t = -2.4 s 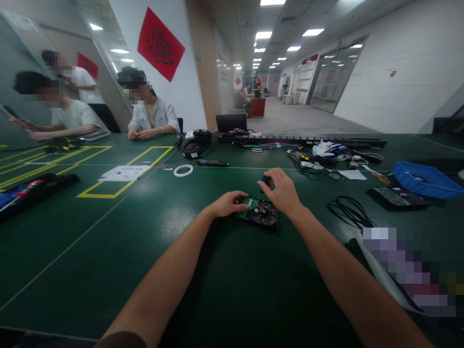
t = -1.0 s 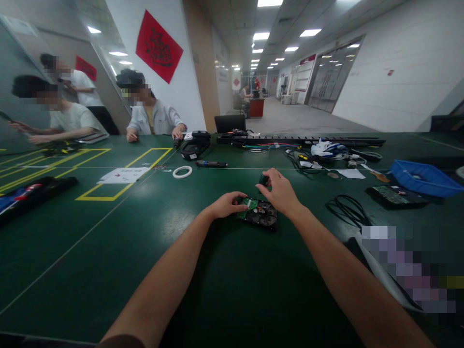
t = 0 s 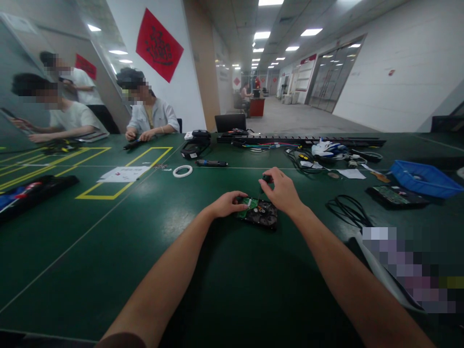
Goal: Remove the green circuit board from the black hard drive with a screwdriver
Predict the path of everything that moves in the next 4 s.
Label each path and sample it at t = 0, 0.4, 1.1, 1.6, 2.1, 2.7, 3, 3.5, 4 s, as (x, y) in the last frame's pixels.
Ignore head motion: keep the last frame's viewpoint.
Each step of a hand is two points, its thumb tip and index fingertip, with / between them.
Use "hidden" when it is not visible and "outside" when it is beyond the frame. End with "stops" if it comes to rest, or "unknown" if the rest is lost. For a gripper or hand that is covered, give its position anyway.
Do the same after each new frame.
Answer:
black hard drive: (260, 215) (259, 215) (259, 214) (259, 214) (260, 215) (259, 215) (259, 215) (259, 216) (247, 208)
green circuit board: (251, 205) (250, 205) (250, 205) (250, 204) (251, 204) (251, 203) (252, 204) (252, 204) (242, 201)
dark-handled screwdriver: (267, 181) (265, 181) (261, 180) (266, 181) (265, 185) (264, 184) (266, 183) (264, 199) hidden
left hand: (247, 207)/(247, 196) (247, 207)/(248, 196) (247, 207)/(248, 196) (247, 207)/(248, 196) (247, 207)/(248, 196) (248, 206)/(248, 196) (248, 207)/(248, 197) (247, 207)/(248, 196) (230, 188)/(228, 189)
right hand: (263, 181)/(263, 176) (262, 182)/(262, 174) (261, 183)/(259, 175) (261, 181)/(263, 175) (259, 187)/(258, 175) (258, 186)/(259, 176) (259, 183)/(261, 172) (260, 209)/(261, 199) (247, 220)/(253, 193)

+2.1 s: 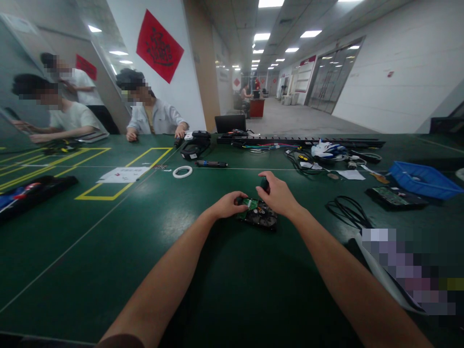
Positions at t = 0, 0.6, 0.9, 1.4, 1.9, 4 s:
black hard drive: (260, 216) (259, 215) (259, 216) (259, 217) (247, 209) hidden
green circuit board: (251, 205) (251, 204) (252, 205) (252, 204) (242, 201) hidden
dark-handled screwdriver: (265, 186) (265, 185) (266, 184) (264, 200) hidden (279, 213)
left hand: (247, 207)/(248, 197) (248, 207)/(248, 197) (248, 207)/(248, 197) (247, 207)/(248, 197) (230, 189)/(228, 190) unknown
right hand: (259, 188)/(258, 176) (258, 186)/(259, 176) (259, 184)/(261, 173) (260, 210)/(261, 200) (247, 221)/(253, 193) (269, 212)/(269, 213)

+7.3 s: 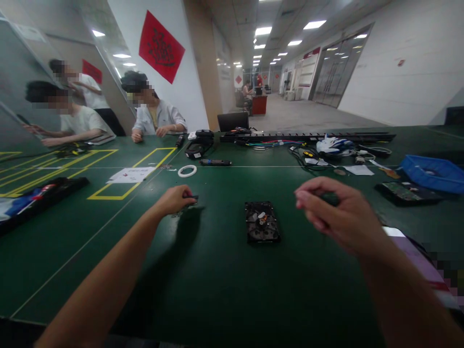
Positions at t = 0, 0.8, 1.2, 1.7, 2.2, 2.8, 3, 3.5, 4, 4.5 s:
black hard drive: (262, 222) (266, 224) (256, 213) (259, 220) (257, 220) (258, 220) (258, 219) (258, 217) (260, 220) (263, 221)
green circuit board: (190, 198) (284, 203) (289, 204) (281, 215) (268, 220) (269, 220) (270, 220) (271, 219) (273, 215) (274, 212)
dark-handled screwdriver: (330, 199) (305, 225) (308, 225) (306, 234) (298, 238) (297, 240) (298, 239) (300, 241) (299, 237) (300, 236)
left hand: (195, 200)/(192, 197) (281, 233)/(264, 200) (261, 232)/(250, 198) (251, 236)/(257, 202) (260, 238)/(260, 202) (262, 239)/(269, 225) (262, 238)/(269, 224) (262, 234)/(270, 221) (263, 232)/(266, 213) (251, 214)/(255, 201)
right hand: (300, 199)/(294, 197) (293, 201)/(295, 203) (296, 203)/(299, 201) (287, 207)/(287, 201) (276, 219)/(275, 198) (273, 220)/(276, 205) (273, 220)/(276, 205) (275, 218)/(277, 214) (281, 211)/(281, 209) (283, 209)/(284, 206)

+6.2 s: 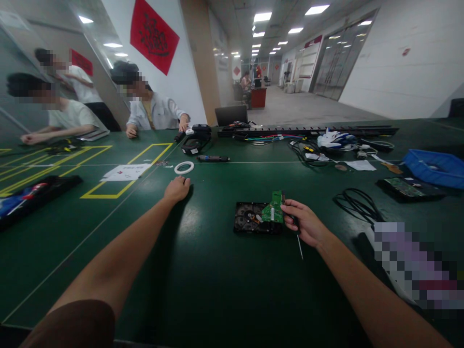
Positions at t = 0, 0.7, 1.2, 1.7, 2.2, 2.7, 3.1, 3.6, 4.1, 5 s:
left hand: (189, 179)/(187, 183) (234, 184)/(235, 184) (221, 169)/(223, 169) (229, 194)/(223, 201) (230, 180)/(227, 185) (268, 209)/(269, 204) (270, 208)/(270, 203) (265, 207)/(266, 202) (266, 208)/(266, 205) (264, 206)/(265, 207)

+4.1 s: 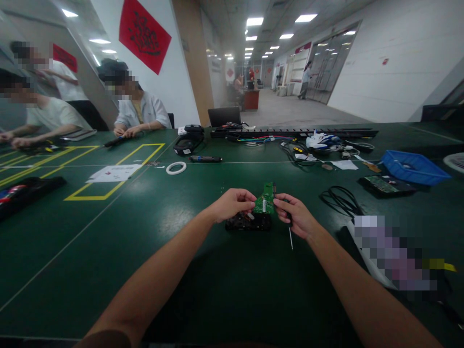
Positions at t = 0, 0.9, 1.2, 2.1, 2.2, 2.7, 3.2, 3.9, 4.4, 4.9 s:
green circuit board: (265, 201) (264, 202) (264, 203) (260, 214) stops
left hand: (256, 205)/(257, 203) (254, 204)/(255, 204) (253, 205)/(254, 207) (251, 214)/(251, 215) stops
right hand: (275, 201)/(276, 198) (275, 203)/(275, 198) (274, 203)/(274, 201) (268, 210)/(272, 209) (269, 210)/(271, 210) (268, 211)/(272, 210) (268, 211)/(271, 209) (266, 213)/(267, 204) (266, 214)/(266, 193) (267, 214)/(267, 197)

